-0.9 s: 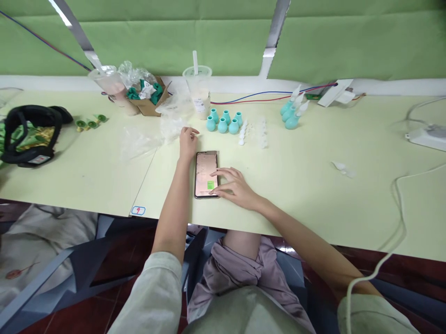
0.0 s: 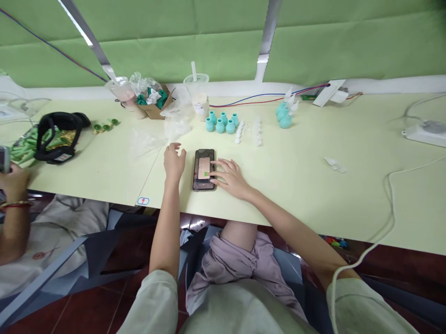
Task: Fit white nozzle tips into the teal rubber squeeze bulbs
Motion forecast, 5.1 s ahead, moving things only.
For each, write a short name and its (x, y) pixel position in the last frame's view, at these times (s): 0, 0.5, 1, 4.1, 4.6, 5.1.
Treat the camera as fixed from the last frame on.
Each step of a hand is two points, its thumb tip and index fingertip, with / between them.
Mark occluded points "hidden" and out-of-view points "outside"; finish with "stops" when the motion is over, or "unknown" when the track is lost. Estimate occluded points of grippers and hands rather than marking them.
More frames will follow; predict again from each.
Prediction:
black smartphone: (204, 170) (204, 170) (204, 170) (181, 153) stops
left hand: (182, 150)/(181, 145) (185, 178)/(182, 170) (189, 180)/(187, 172) (192, 148)/(173, 137) (193, 144)/(174, 134) (217, 142)/(210, 132)

